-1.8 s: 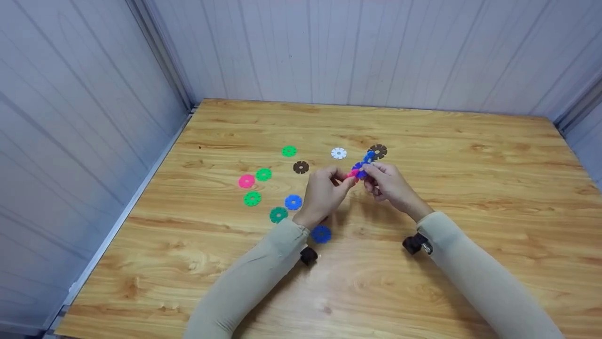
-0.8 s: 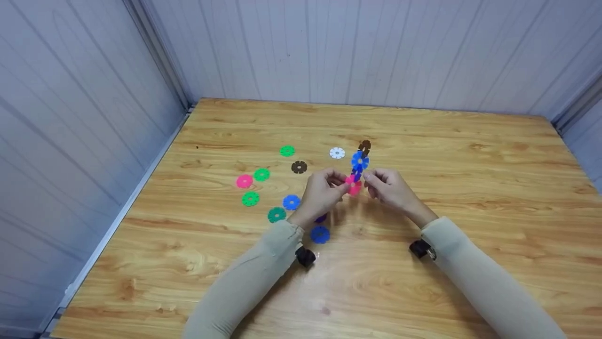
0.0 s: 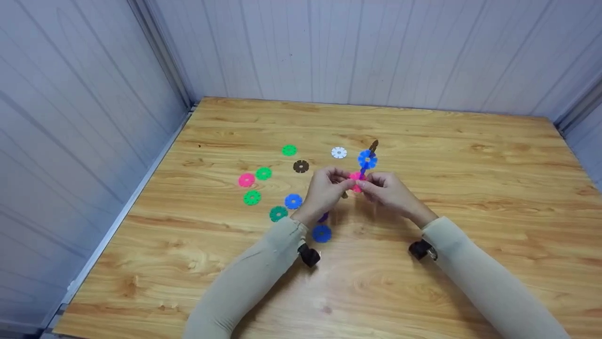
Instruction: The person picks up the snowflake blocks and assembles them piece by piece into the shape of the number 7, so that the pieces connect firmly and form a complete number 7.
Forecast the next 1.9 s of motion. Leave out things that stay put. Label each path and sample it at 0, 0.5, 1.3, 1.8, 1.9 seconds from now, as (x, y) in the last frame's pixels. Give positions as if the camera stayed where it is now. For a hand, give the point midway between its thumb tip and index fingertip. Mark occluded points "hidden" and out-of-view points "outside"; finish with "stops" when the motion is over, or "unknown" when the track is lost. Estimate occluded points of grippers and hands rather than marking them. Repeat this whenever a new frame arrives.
left hand: (352, 178) (341, 188) (321, 213) stops

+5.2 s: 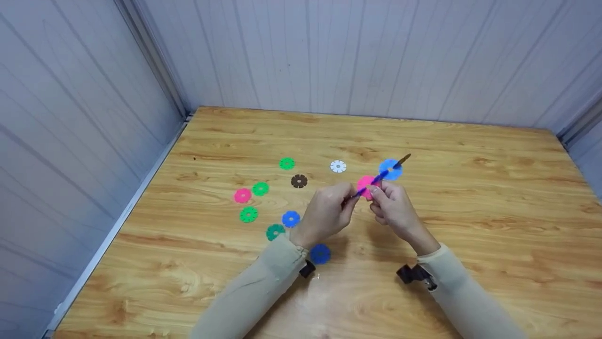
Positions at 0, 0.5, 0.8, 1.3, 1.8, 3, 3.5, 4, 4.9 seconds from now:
brown snowflake block: (403, 161) (398, 146) (389, 134) (371, 137) (368, 142) (365, 148) (362, 153) (362, 153) (345, 160)
light blue snowflake block: (390, 169) (387, 157) (382, 147) (369, 149) (367, 153) (365, 158) (363, 162) (363, 163) (351, 168)
dark blue snowflake block: (380, 177) (375, 167) (373, 159) (366, 164) (367, 169) (366, 172) (364, 176) (365, 176) (357, 180)
pink snowflake block: (368, 187) (366, 177) (366, 172) (365, 177) (367, 181) (368, 184) (366, 187) stops
dark blue snowflake block: (358, 194) (357, 185) (357, 184) (362, 192) (366, 196) (368, 199) (367, 201) stops
light blue snowflake block: (321, 254) (321, 254) (321, 254) (321, 254) (321, 254) (337, 226) (344, 208) (349, 203) (361, 207)
left hand: (355, 197) (352, 188) (352, 183) (353, 194) (329, 238) (333, 225) (339, 207) (343, 204) (355, 211)

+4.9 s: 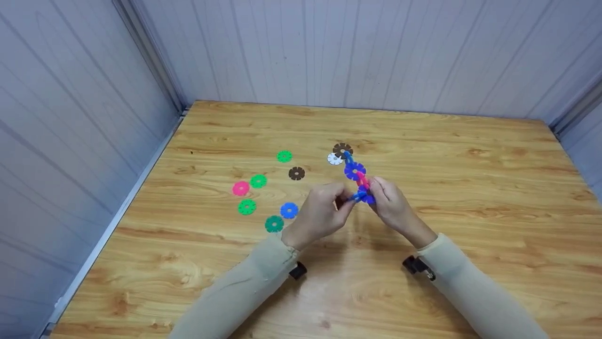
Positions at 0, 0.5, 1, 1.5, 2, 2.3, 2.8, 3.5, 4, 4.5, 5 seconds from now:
brown snowflake block: (342, 151) (329, 148) (321, 151) (334, 144) (341, 139) (342, 138) (352, 129) (347, 129) (339, 133) (339, 135) (333, 142)
light blue snowflake block: (348, 158) (338, 155) (333, 156) (345, 152) (352, 146) (352, 146) (360, 138) (355, 137) (348, 142) (348, 144) (342, 150)
dark blue snowflake block: (355, 170) (350, 166) (345, 165) (356, 160) (363, 155) (362, 154) (370, 148) (366, 148) (359, 153) (358, 155) (352, 160)
pink snowflake block: (363, 180) (362, 175) (359, 171) (368, 168) (375, 163) (375, 163) (380, 158) (376, 158) (370, 162) (370, 166) (363, 170)
dark blue snowflake block: (367, 194) (370, 187) (371, 179) (379, 175) (386, 171) (385, 171) (388, 168) (384, 169) (379, 172) (378, 174) (372, 179)
light blue snowflake block: (358, 196) (363, 194) (365, 191) (373, 187) (378, 183) (377, 182) (379, 178) (375, 178) (370, 182) (370, 183) (366, 188)
light blue snowflake block: (289, 210) (289, 210) (289, 210) (289, 210) (290, 210) (291, 210) (297, 213) (344, 198) (358, 199) stops
left hand: (352, 200) (357, 199) (360, 196) (336, 203) (298, 202) (284, 209) (294, 215) (340, 195) (351, 194) stops
right hand: (366, 186) (369, 179) (368, 180) (377, 177) (383, 173) (382, 173) (386, 172) (381, 172) (376, 174) (375, 178) (368, 180)

